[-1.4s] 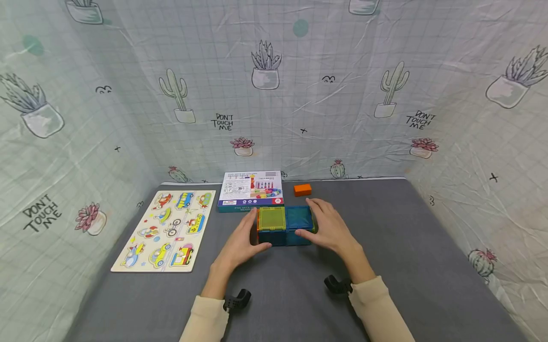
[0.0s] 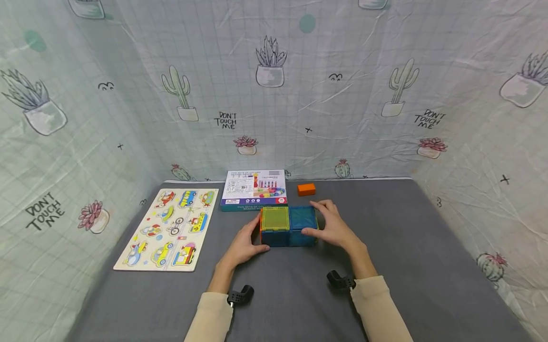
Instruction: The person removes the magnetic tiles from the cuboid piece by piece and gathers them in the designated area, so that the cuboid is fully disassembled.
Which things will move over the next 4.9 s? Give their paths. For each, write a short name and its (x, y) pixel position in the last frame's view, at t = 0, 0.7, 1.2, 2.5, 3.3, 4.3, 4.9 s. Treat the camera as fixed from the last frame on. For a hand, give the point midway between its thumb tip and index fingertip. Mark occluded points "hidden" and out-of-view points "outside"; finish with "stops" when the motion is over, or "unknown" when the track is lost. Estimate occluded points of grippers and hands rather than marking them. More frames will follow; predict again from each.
right hand: (305, 217) (307, 217) (307, 218) (307, 220) (307, 219) (309, 215) (314, 208)

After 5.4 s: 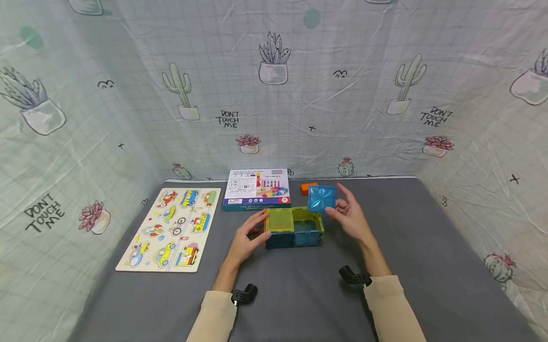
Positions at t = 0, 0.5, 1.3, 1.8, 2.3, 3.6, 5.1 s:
dark blue square magnetic tile: (322, 199) (335, 192) (348, 193) stops
right hand: (330, 196) (345, 194) (357, 193) (359, 195) (359, 196) (356, 186) (323, 204)

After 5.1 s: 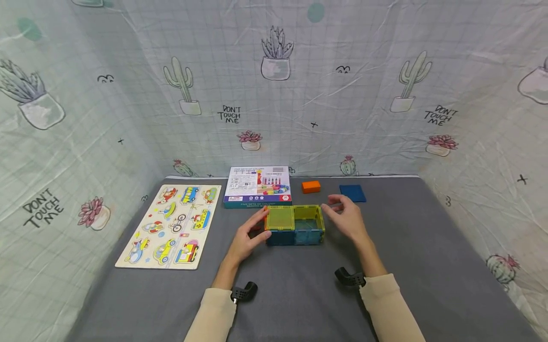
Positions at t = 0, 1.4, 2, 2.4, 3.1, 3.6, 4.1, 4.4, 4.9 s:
yellow square magnetic tile: (321, 221) (321, 221) (323, 223) (327, 223) (329, 224) stops
right hand: (324, 203) (317, 213) (323, 213) (329, 213) (335, 215) (335, 221) (337, 227) (339, 226) (343, 227)

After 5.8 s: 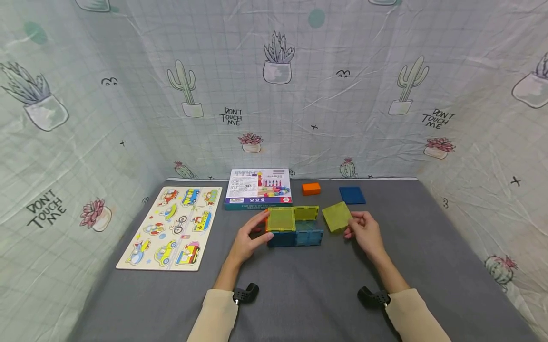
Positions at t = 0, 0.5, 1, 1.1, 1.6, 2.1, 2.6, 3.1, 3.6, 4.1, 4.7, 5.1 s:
yellow square magnetic tile: (337, 217) (356, 202) (369, 198) (371, 197) (377, 195) (385, 193) (382, 193) stops
right hand: (349, 217) (368, 204) (382, 200) (384, 200) (392, 199) (398, 197) (397, 197) (395, 198) (395, 197) (395, 190) (384, 185) (370, 190)

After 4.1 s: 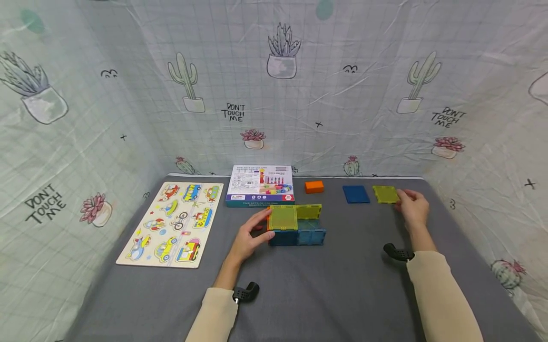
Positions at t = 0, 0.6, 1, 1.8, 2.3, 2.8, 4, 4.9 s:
right hand: (401, 191) (389, 185) (376, 190) (343, 208) (325, 225) (318, 239) (321, 241) (326, 241)

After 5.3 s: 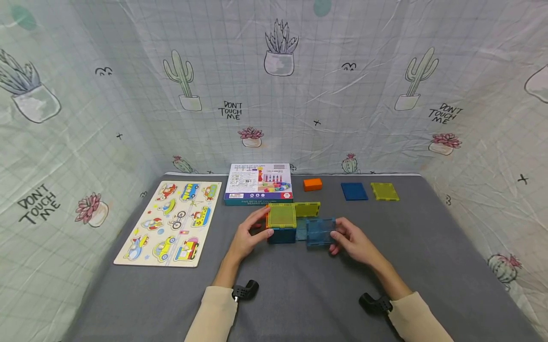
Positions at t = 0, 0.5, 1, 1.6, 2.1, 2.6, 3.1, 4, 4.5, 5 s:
light blue translucent square magnetic tile: (321, 233) (331, 227) (359, 220) (391, 205) (411, 199) (421, 196) (423, 193) (416, 193) stops
right hand: (331, 233) (342, 230) (370, 220) (401, 211) (420, 206) (431, 202) (434, 199) (424, 200) (428, 200) (427, 195)

